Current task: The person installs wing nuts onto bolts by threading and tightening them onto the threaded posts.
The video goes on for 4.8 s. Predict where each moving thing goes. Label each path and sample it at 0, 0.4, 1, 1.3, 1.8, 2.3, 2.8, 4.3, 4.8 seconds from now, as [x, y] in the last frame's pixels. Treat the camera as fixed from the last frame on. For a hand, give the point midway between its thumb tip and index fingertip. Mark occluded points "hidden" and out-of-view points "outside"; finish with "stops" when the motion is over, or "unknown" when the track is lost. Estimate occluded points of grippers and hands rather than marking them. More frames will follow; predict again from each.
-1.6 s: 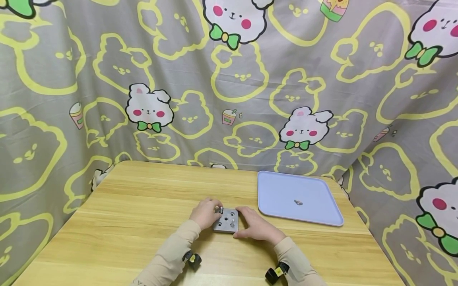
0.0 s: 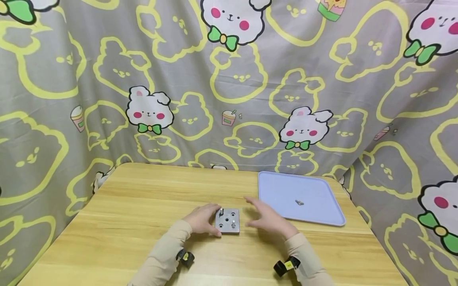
metal wing nut: [300, 203] [300, 203] [300, 203] [298, 203] [297, 204] [296, 197] [290, 185] [246, 204] [248, 200]
right hand: [246, 211] [279, 190] [303, 203] [301, 207] [300, 208] [300, 201] [292, 189] [248, 208] [252, 202]

